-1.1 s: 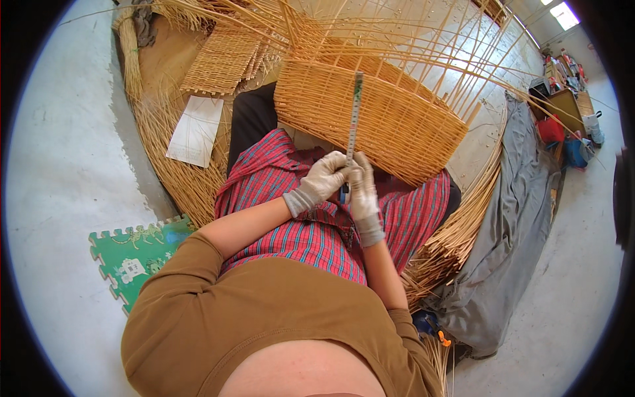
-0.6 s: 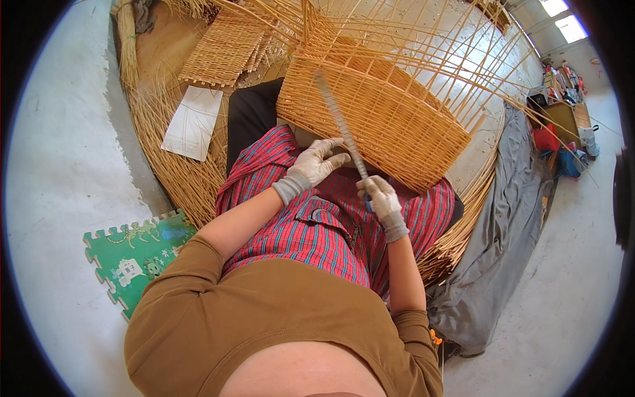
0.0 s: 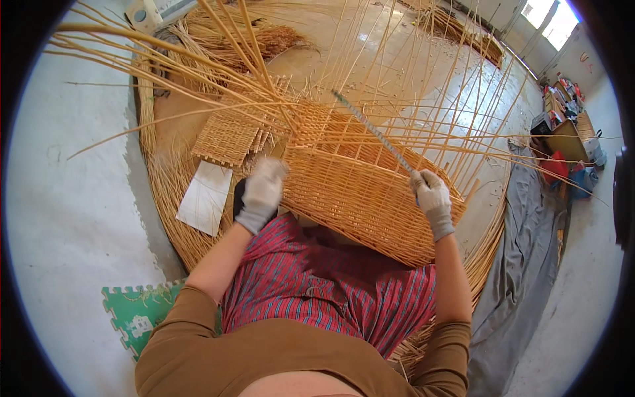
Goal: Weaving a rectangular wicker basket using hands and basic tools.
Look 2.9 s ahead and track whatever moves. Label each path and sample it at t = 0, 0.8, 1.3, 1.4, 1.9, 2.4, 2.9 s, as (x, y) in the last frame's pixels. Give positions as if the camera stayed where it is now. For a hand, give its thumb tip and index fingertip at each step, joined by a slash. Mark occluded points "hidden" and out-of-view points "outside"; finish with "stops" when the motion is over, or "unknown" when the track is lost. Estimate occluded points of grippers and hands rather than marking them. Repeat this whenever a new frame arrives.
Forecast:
tape measure: (382, 139) (358, 116) (357, 113) (358, 111) (399, 125) (405, 132) (402, 130)
left hand: (287, 177)/(287, 170) (311, 105)/(300, 72) (307, 104)/(304, 89) (307, 104)/(305, 94) (305, 104)/(305, 93) (297, 98)/(293, 90) (293, 96)/(293, 88)
right hand: (416, 172)/(413, 182) (395, 135)/(399, 145) (398, 129)/(403, 136) (402, 127)/(407, 133) (482, 173)/(486, 176) (480, 176)/(482, 177) (480, 177)/(479, 176)

